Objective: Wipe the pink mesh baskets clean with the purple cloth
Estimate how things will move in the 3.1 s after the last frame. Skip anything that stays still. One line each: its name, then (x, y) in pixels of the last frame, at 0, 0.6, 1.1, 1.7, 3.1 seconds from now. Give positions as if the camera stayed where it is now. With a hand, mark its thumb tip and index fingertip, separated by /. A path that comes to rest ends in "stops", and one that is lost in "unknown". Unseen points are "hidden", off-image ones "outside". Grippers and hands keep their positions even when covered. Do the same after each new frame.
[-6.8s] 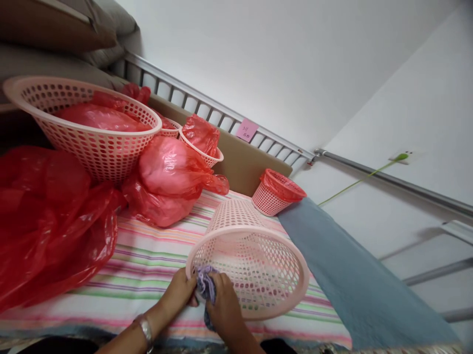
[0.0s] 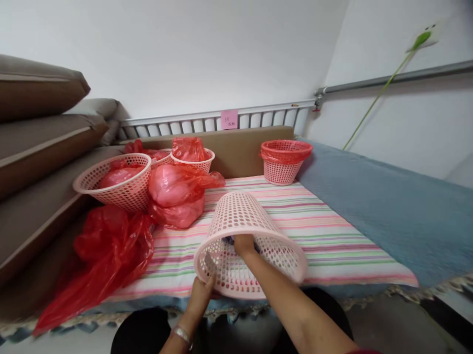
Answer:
purple cloth: (230, 240) (228, 252) (229, 279) (231, 272) (218, 261)
left hand: (218, 273)/(214, 268) (221, 275)/(224, 286) (220, 280)/(222, 291) (227, 274)/(224, 264) (212, 270)/(208, 258)
right hand: (234, 232)/(232, 222) (237, 250)/(231, 244) (240, 282)/(230, 269) (245, 277)/(234, 259) (227, 256)/(220, 250)

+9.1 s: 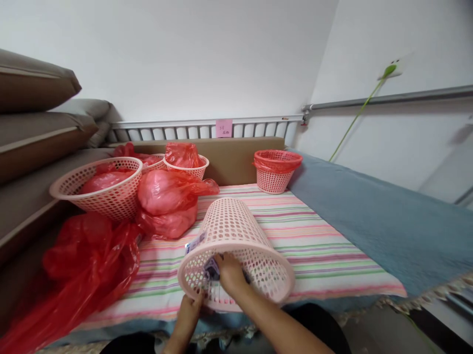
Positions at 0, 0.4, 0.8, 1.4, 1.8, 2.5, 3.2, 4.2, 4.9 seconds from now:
empty pink mesh basket: (234, 253) (233, 254) (233, 253) (244, 252) (240, 251) (243, 249) (242, 252) (234, 248) (241, 251)
purple cloth: (213, 267) (215, 262) (217, 257) (219, 272) (217, 257) (217, 271) (216, 290) (223, 242) (224, 284)
left hand: (208, 287)/(208, 293) (208, 285)/(207, 292) (208, 286)/(206, 293) (206, 275)/(202, 273) (216, 281)/(214, 288) (215, 281)/(214, 290) (208, 280)/(207, 287) (207, 277)/(206, 283) (202, 276)/(199, 280)

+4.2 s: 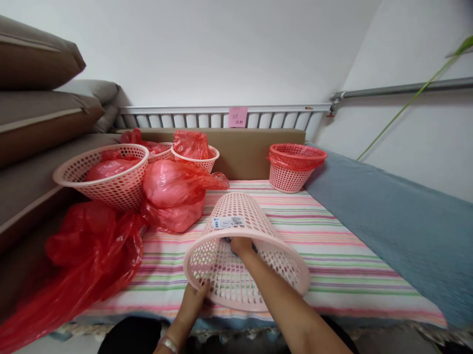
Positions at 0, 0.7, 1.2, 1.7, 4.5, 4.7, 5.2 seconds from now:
empty pink mesh basket: (242, 250) (250, 255) (249, 256) (247, 252) (252, 257) (255, 258) (255, 261)
purple cloth: (229, 241) (230, 288) (230, 261) (231, 241) (232, 259) (228, 298) (223, 285)
left hand: (211, 278)/(210, 284) (206, 279)/(203, 282) (218, 284)/(215, 285) (220, 282)/(215, 286) (230, 292)/(223, 290) (232, 295)/(228, 289) (214, 288)/(214, 288)
right hand: (230, 231)/(228, 224) (247, 298)/(234, 274) unknown

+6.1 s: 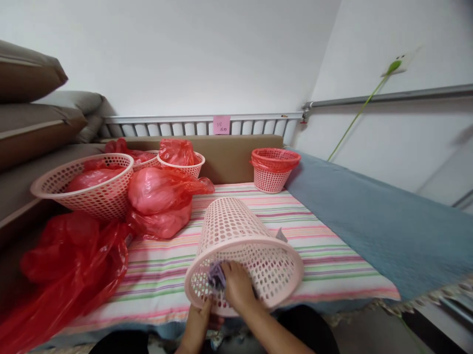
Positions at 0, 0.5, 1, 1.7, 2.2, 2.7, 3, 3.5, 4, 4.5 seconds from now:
empty pink mesh basket: (239, 254) (240, 254) (238, 253) (234, 265) (239, 261) (236, 259) (236, 259) (223, 252) stops
purple cloth: (217, 276) (218, 265) (224, 235) (204, 303) (211, 275) (217, 255) (210, 307) (205, 256) (216, 248) (208, 307)
left hand: (215, 288)/(214, 296) (211, 284)/(210, 283) (211, 282)/(210, 284) (196, 290)/(195, 291) (199, 288)/(196, 298) (205, 289)/(206, 302) (203, 291)/(203, 296) (198, 284)/(198, 285) (196, 282)/(196, 288) (197, 285)/(196, 301)
right hand: (230, 280)/(222, 269) (230, 269)/(222, 257) (227, 231)/(224, 228) (220, 314)/(209, 289) unknown

